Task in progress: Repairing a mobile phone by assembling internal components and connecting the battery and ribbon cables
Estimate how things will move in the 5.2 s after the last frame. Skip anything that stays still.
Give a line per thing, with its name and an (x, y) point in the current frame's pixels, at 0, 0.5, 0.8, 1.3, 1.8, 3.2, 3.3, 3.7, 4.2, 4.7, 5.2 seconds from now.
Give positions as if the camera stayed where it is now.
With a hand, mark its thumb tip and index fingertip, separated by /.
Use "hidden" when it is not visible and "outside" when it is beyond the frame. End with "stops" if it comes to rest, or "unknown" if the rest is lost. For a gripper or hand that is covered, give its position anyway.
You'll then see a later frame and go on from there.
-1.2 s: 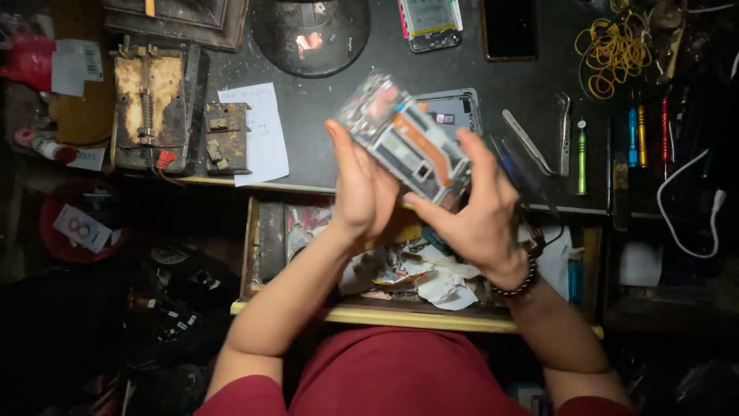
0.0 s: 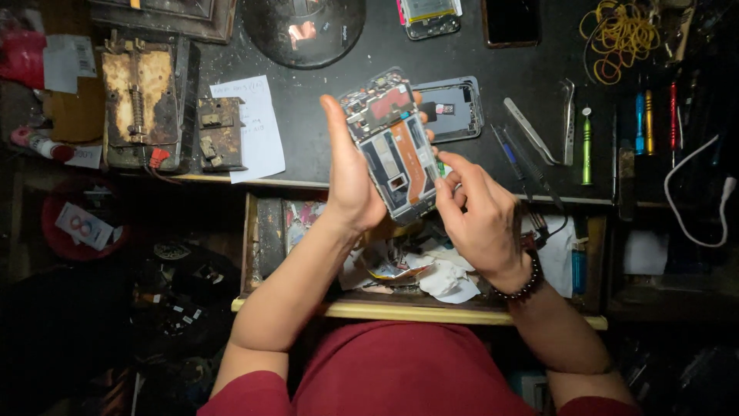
opened phone chassis with orange ribbon cable: (393, 147) (407, 151) (401, 154) (342, 132) (337, 148) (395, 174) (394, 176) (423, 141) (428, 118) (426, 115) (424, 125)
yellow-edged phone battery: hidden hidden (442, 179) (442, 179) (456, 179) (407, 188) (407, 190) (437, 150) (437, 116) (430, 115) (430, 126)
left hand: (323, 106)/(419, 98) (351, 107)/(423, 93) (339, 106)/(426, 110) (258, 96)/(355, 82) (257, 117)/(349, 100) (328, 145)/(404, 125) (328, 152)/(404, 127) (330, 183)/(340, 122) (383, 164)/(350, 99) (381, 155)/(356, 93) (374, 156)/(355, 99)
right hand: (442, 177)/(444, 157) (380, 231)/(386, 165) (375, 252)/(391, 186) (432, 215)/(441, 172) (450, 210)/(462, 160) (405, 236)/(408, 185) (406, 234)/(414, 184) (442, 194)/(446, 120) (460, 139)/(432, 81) (453, 144)/(418, 79) (444, 157)/(415, 92)

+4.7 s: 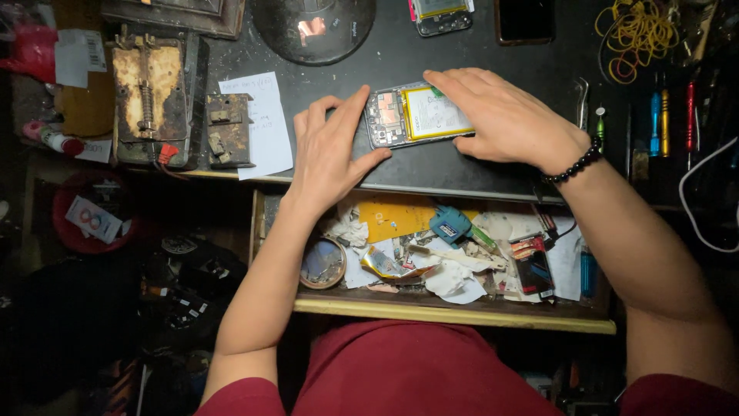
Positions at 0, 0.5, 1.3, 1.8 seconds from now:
opened phone chassis with orange ribbon cable: (436, 112) (434, 122) (431, 173) (435, 185)
yellow-edged phone battery: (441, 112) (441, 123) (439, 181) (445, 194)
left hand: (389, 152)/(365, 89) (383, 153)/(364, 95) (384, 220)/(387, 201) (429, 207)/(439, 207)
right hand: (462, 142)/(429, 75) (453, 155)/(425, 88) (442, 213)/(444, 155) (431, 223)/(456, 171)

